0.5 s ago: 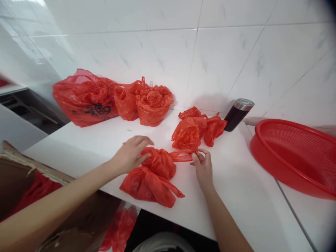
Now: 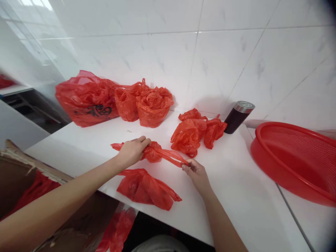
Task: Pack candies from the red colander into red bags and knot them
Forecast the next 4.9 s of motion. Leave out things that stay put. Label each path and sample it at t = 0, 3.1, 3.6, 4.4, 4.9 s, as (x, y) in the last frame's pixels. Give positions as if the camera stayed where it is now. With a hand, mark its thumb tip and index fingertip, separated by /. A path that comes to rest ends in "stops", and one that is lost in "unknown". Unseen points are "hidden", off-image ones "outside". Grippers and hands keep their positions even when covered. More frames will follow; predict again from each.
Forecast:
red plastic colander: (298, 161) (298, 161) (323, 158) outside outside
red plastic colander: hidden hidden outside (326, 204) (314, 175)
red and gold wrapped candy: hidden hidden outside (303, 208) (283, 180)
red and white wrapped candy: hidden hidden outside outside (325, 184)
dark red patterned candy packets: hidden hidden outside (335, 210) (310, 191)
left hand: (142, 151)/(149, 148) (208, 176)/(206, 165) (291, 145)/(271, 141) (186, 162)/(183, 161) (180, 144)/(169, 135)

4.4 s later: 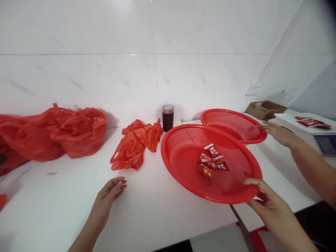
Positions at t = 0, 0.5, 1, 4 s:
red plastic colander: (211, 162) (191, 154) stops
red plastic bag: (128, 150) (128, 150) (121, 139) hidden
red and gold wrapped candy: (206, 171) (192, 157) (192, 157) (176, 149)
dark red patterned candy packets: (215, 163) (205, 157) stops
left hand: (122, 180)/(124, 179) (119, 163)/(108, 158) (116, 131)/(116, 128) unknown
right hand: (242, 192)/(242, 182) (188, 199)/(190, 191) (146, 193)/(144, 192) (180, 155)/(174, 150)

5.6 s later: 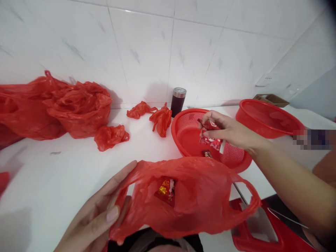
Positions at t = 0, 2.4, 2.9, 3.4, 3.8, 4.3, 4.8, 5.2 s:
red plastic bag: (181, 196) (133, 231) (149, 215) (126, 213) (147, 194) (144, 196) (138, 204) (144, 200)
red and gold wrapped candy: (166, 189) (143, 230) hidden hidden hidden hidden hidden hidden
dark red patterned candy packets: (208, 154) (149, 207) hidden hidden hidden hidden hidden hidden
right hand: (207, 138)/(205, 129) (204, 148)/(202, 152) (132, 174)/(118, 169) (151, 181)/(137, 176) (142, 174)/(132, 169) (162, 172)/(157, 180) (148, 192)/(153, 174) (158, 182)/(153, 181)

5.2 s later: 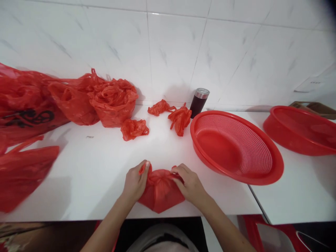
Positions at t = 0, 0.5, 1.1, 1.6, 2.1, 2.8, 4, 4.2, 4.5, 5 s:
red plastic bag: (160, 190) (164, 174) (163, 174) (161, 181) (162, 182) (160, 185) (161, 184) (168, 187) (134, 155) (16, 185)
left hand: (148, 163)/(145, 176) (153, 150)/(153, 157) (152, 151)/(151, 157) (149, 159)/(153, 158) (151, 164)/(154, 163) (150, 168)/(153, 168) (130, 163)/(129, 158) (160, 176)/(163, 171) (117, 161)/(116, 163) (8, 163)/(5, 163)
right hand: (175, 176)/(170, 174) (180, 160)/(176, 162) (181, 162)/(177, 163) (168, 167)/(175, 154) (164, 167)/(168, 171) (163, 171)/(168, 176) (187, 159)/(187, 160) (188, 160)/(188, 160) (187, 161)/(187, 159) (185, 163)/(186, 162)

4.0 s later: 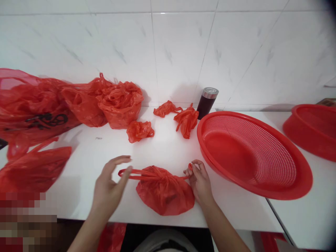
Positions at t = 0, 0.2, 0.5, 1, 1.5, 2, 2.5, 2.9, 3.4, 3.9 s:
red plastic colander: (314, 132) (314, 132) (314, 132) (314, 132) (314, 132) (314, 132) outside hidden hidden hidden
red plastic colander: (252, 154) (252, 154) (252, 154) (252, 154) (252, 154) (252, 154) (252, 154) (252, 154) (303, 141) hidden
red plastic bag: (165, 190) (173, 194) (139, 159) (34, 184) (50, 173) stops
red and gold wrapped candy: hidden hidden hidden hidden hidden hidden hidden hidden (314, 127) (229, 144)
red wrapped candy: hidden hidden hidden hidden hidden hidden hidden hidden outside (312, 164)
red and white wrapped candy: hidden hidden hidden hidden hidden hidden hidden hidden outside (320, 191)
left hand: (133, 168)/(133, 162) (165, 181)/(168, 176) (121, 165)/(120, 167) (26, 164)/(24, 164) (152, 168)/(152, 161) (157, 174)/(156, 166) (176, 172)/(173, 165) (205, 152)/(198, 147) (241, 147)/(231, 141) unknown
right hand: (193, 165)/(194, 165) (194, 166)/(195, 165) (193, 167)/(193, 164) (192, 169)/(192, 167) (211, 198)/(208, 202) (334, 155)/outside outside outside outside outside

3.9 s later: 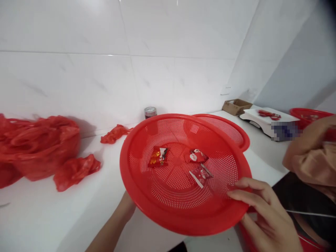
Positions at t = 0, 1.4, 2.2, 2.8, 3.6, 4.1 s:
red plastic colander: (186, 172) (179, 159) stops
crumpled red plastic bag: (76, 172) (113, 210) (100, 209) (115, 200) (122, 237) (123, 218)
red wrapped candy: (196, 156) (184, 165) stops
red and white wrapped candy: (201, 175) (181, 177) stops
right hand: (240, 204)/(230, 195) (117, 209)/(118, 195) (137, 200)/(135, 189) (132, 211)/(125, 210) (121, 242)/(116, 244) (152, 224)/(135, 202)

